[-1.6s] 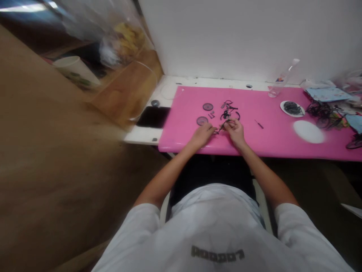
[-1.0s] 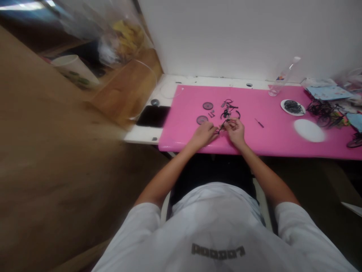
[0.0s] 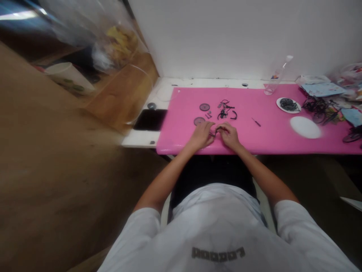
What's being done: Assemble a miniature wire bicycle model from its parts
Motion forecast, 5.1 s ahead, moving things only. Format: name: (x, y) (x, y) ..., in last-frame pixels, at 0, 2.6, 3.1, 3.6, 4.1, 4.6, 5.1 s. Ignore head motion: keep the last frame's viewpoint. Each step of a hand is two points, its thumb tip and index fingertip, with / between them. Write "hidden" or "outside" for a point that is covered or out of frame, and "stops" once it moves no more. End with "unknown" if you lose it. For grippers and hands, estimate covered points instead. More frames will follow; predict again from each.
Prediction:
black miniature bicycle frame: (216, 131) (208, 128) (208, 128) (211, 125) (211, 122) (208, 126) (206, 127)

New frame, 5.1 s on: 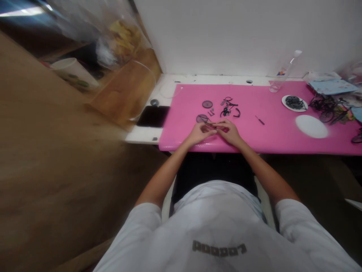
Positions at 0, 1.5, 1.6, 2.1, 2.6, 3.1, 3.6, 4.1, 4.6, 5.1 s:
black miniature bicycle frame: (209, 124) (201, 122) stops
right hand: (215, 129)/(212, 125) (226, 122)/(228, 112) (226, 122)/(229, 111) (230, 122)/(229, 112) (219, 131)/(217, 121) (220, 131)/(217, 120) (218, 133)/(216, 122) (220, 131)/(217, 118) (217, 125)/(215, 117) (217, 116)/(212, 113)

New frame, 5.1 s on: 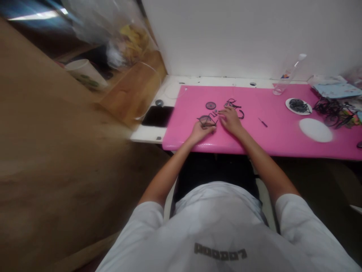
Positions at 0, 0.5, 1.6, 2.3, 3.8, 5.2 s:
small curved black mudguard: (219, 113) (222, 122) (218, 127) stops
right hand: (220, 117)/(216, 114) (221, 123)/(222, 115) (216, 129)/(217, 119) (214, 128)/(215, 125) stops

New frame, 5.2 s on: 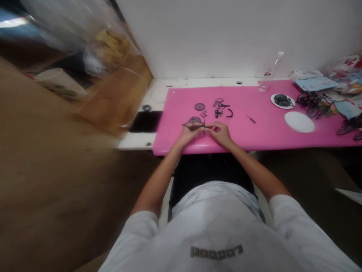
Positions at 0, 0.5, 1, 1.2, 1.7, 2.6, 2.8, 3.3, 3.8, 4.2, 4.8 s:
black miniature bicycle frame: (192, 125) (190, 123) (189, 121) (189, 122) (190, 121) (193, 122) (193, 121) (194, 119) (198, 118) (204, 119) (207, 120)
right hand: (205, 129)/(205, 126) (206, 130)/(202, 122) (207, 130)/(202, 122) (207, 130)/(202, 123) (218, 124)/(216, 116) (216, 126)/(212, 122) (216, 125)/(213, 119) (218, 120)/(217, 116) (218, 114)/(221, 112) (219, 112)/(222, 111) (219, 119)/(218, 117)

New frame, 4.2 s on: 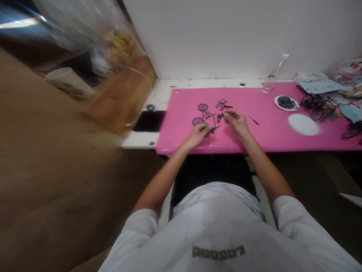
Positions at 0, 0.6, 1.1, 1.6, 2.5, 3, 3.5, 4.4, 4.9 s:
black miniature bicycle frame: (208, 119) (211, 121) (209, 121) (208, 120) (209, 121) (210, 122) (209, 122) (213, 126) (214, 125)
left hand: (215, 125)/(212, 132) (213, 129)/(211, 134) (212, 123)/(208, 134) (209, 121)/(206, 133) (210, 123)/(208, 134) (210, 125)/(208, 135) (210, 126)/(205, 134) (214, 130)/(208, 138) (213, 128)/(211, 136)
right hand: (223, 113)/(225, 112) (223, 120)/(221, 118) (219, 120)/(220, 118) (218, 122)/(216, 119) (218, 124)/(215, 120) (217, 126)/(215, 119) (215, 126)/(214, 119) (224, 132)/(217, 128) (222, 127)/(217, 124)

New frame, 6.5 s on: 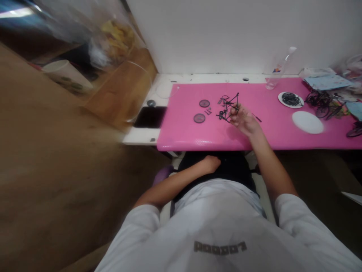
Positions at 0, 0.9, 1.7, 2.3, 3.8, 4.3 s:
black miniature bicycle frame: (231, 108) (239, 104) (234, 106) (230, 109) (224, 114) (218, 116)
small black bicycle fork: hidden (218, 121) (213, 121) (215, 124) (219, 129) (219, 128)
left hand: (213, 168)/(215, 169) (221, 120)/(216, 118) (213, 119)/(209, 116) (215, 123)/(213, 119) (218, 127)/(219, 124) (218, 126)/(218, 123)
right hand: (238, 110)/(233, 109) (250, 104)/(243, 103) (249, 97)/(236, 100) (245, 103)/(233, 105) (227, 107)/(222, 117) (219, 116)/(222, 123)

